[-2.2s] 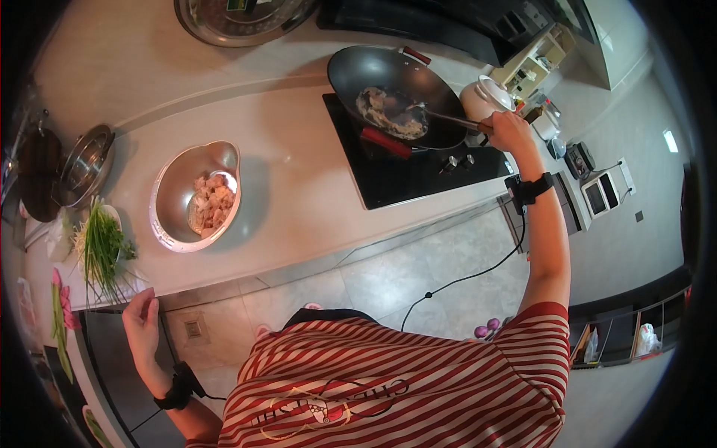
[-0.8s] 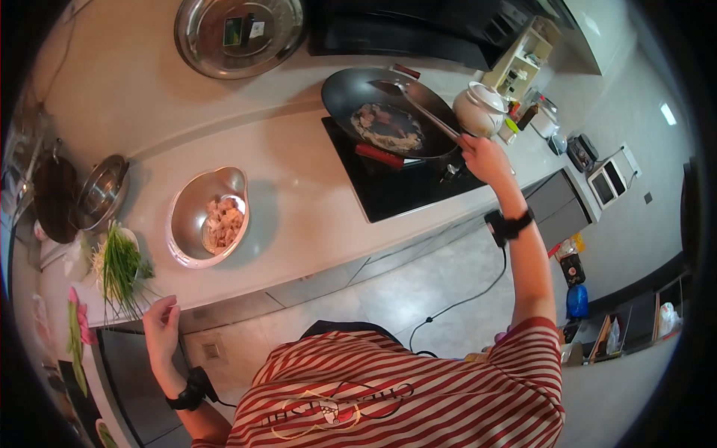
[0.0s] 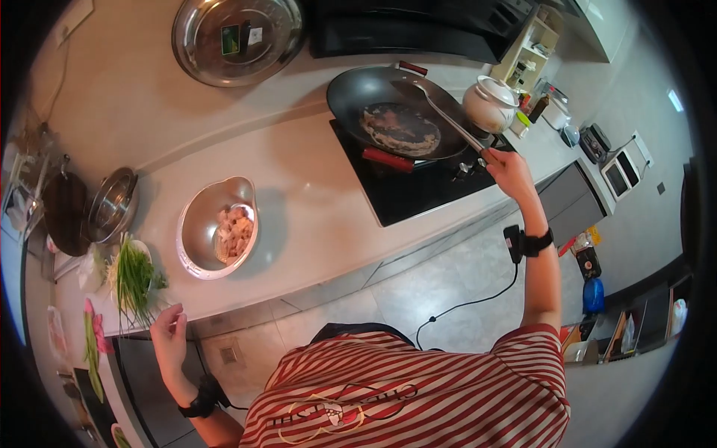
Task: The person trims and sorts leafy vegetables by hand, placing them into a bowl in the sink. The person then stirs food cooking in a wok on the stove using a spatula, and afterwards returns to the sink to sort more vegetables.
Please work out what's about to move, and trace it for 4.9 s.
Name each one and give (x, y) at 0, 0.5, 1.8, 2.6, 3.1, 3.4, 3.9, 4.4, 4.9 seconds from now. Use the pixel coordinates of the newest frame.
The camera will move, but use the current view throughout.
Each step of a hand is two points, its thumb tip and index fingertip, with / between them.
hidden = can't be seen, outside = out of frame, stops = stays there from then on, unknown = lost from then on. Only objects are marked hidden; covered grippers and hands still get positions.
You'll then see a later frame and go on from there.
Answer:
metal spatula with wooden handle: (450, 120) (378, 127) hidden hidden hidden hidden hidden hidden hidden
narrow green lettuce leaf: hidden hidden (83, 351) (83, 351) (75, 367) hidden hidden hidden hidden
left hand: (182, 315)/(179, 306) (185, 321)/(185, 317) outside outside outside outside unknown
right hand: (490, 164)/(489, 147) (428, 196)/(430, 170) (87, 369)/(79, 358) (79, 336)/(78, 328) (72, 348)/(71, 345) (70, 400)/(69, 399) unknown

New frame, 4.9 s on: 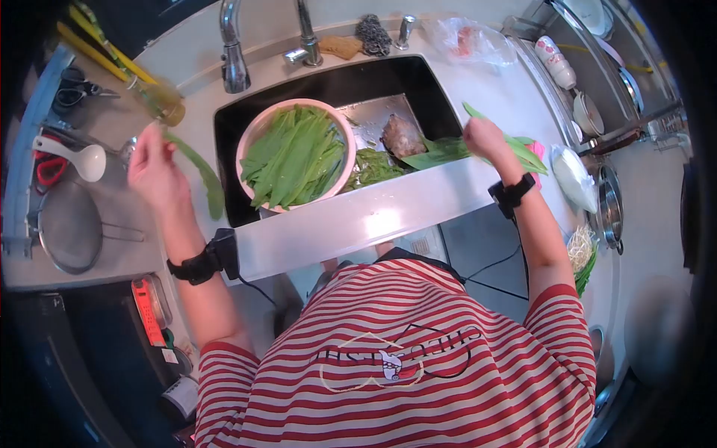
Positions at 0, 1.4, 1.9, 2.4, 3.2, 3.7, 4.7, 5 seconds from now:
broad green lettuce leaf: (439, 151) (320, 168) (272, 182) (196, 186) (244, 184) hidden hidden hidden
broad green lettuce leaf: hidden hidden hidden (426, 154) (434, 135) (304, 175) (293, 180) (255, 162)
left hand: (162, 124)/(160, 119) (321, 165)/(317, 155) (246, 148)/(248, 145) (153, 169)/(154, 163) (222, 144)/(226, 143) (321, 140)/(321, 132) (263, 126)/(267, 124) (182, 132)/(190, 129)
right hand: (466, 135)/(464, 134) (331, 151)/(329, 144) (276, 156)/(276, 152) (430, 146)/(427, 142) (445, 129)/(450, 128) (342, 132)/(331, 129) (279, 133)/(278, 128) (358, 152)/(357, 152)

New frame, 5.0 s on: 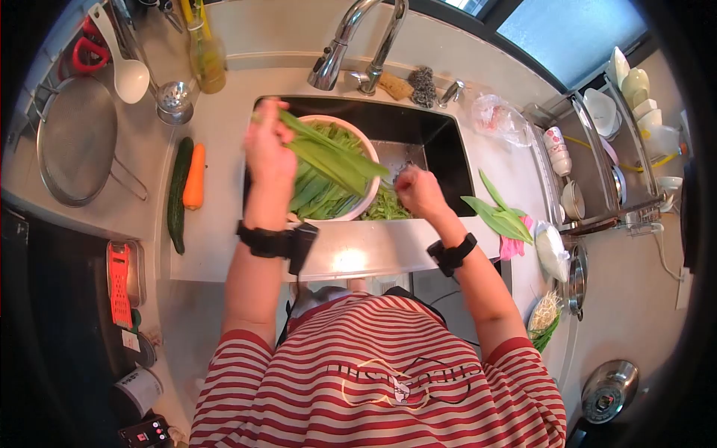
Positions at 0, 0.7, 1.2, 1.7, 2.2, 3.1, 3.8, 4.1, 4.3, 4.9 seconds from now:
broad green lettuce leaf: (334, 164) (297, 173) (372, 189) hidden hidden hidden hidden hidden hidden hidden
broad green lettuce leaf: (499, 221) (499, 221) (493, 210) (405, 188) (400, 189) (266, 186) (313, 169) (306, 184) (319, 187) hidden
narrow green lettuce leaf: (493, 192) (493, 192) (493, 192) (493, 192) (493, 192) (493, 192) (493, 192) (498, 198) (500, 196) (359, 148)
left hand: (267, 99)/(276, 101) (261, 110)/(263, 103) (375, 133)/(374, 132) (433, 170)/(435, 160) (420, 143)/(421, 144) (233, 134)/(237, 131) (288, 117)/(295, 116) (294, 121)/(306, 123) (312, 121)/(323, 125) (424, 182)/(427, 174)
right hand: (405, 187)/(404, 187) (528, 232)/(530, 230) (536, 207)/(536, 206) (453, 163)/(455, 160) (438, 157)/(435, 155) (366, 211)/(362, 208) (514, 209)/(518, 205) (522, 224)/(523, 224) (522, 227)/(523, 226) (443, 185)/(444, 178)

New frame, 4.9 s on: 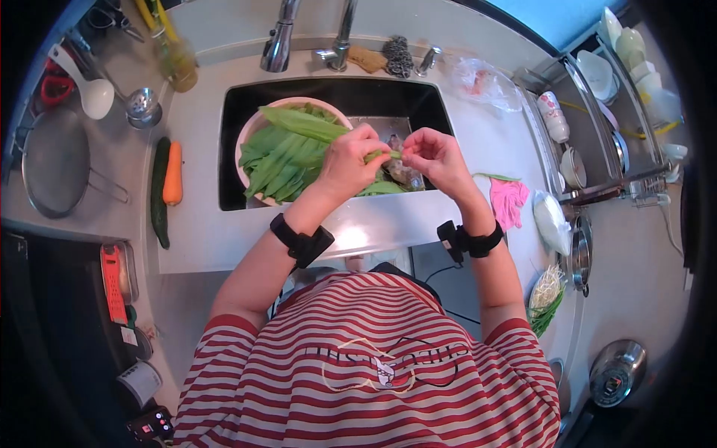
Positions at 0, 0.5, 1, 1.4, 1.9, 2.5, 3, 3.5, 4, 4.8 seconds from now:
narrow green lettuce leaf: (314, 125) (362, 157) (299, 125) (274, 142) hidden hidden hidden hidden hidden hidden
tiny thin green leaf: (495, 177) (495, 177) (495, 177) (495, 177) (443, 163) (357, 146) hidden hidden hidden hidden
clear plastic bag of meat: (403, 169) (403, 169) (403, 169) (403, 169) (403, 169) (403, 169) (403, 169) (403, 169) (403, 169) (406, 128)
left hand: (384, 153)/(386, 144) (352, 123)/(356, 123) (242, 86)/(244, 84) (225, 93)/(229, 91) (310, 114)/(312, 116) (348, 147)/(346, 143) (306, 103)/(302, 104) (316, 153)/(312, 128) (285, 217)/(273, 202) (282, 217)/(272, 204)
right hand: (407, 154)/(407, 147) (379, 138)/(384, 136) (420, 169)/(422, 168) (436, 167)/(432, 160) (458, 157)/(458, 156) (361, 146)/(361, 140) (402, 153)/(398, 152) (454, 164)/(451, 158) (418, 146)/(418, 141) (432, 111)/(433, 113)

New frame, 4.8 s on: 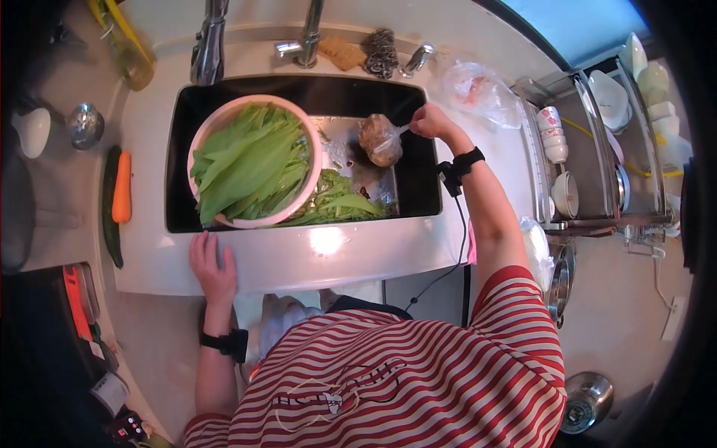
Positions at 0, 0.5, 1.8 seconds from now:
clear plastic bag of meat: (381, 139) (427, 122) (471, 96)
right hand: (413, 123)/(414, 126) (485, 87)/(486, 91) (375, 186)/(382, 177)

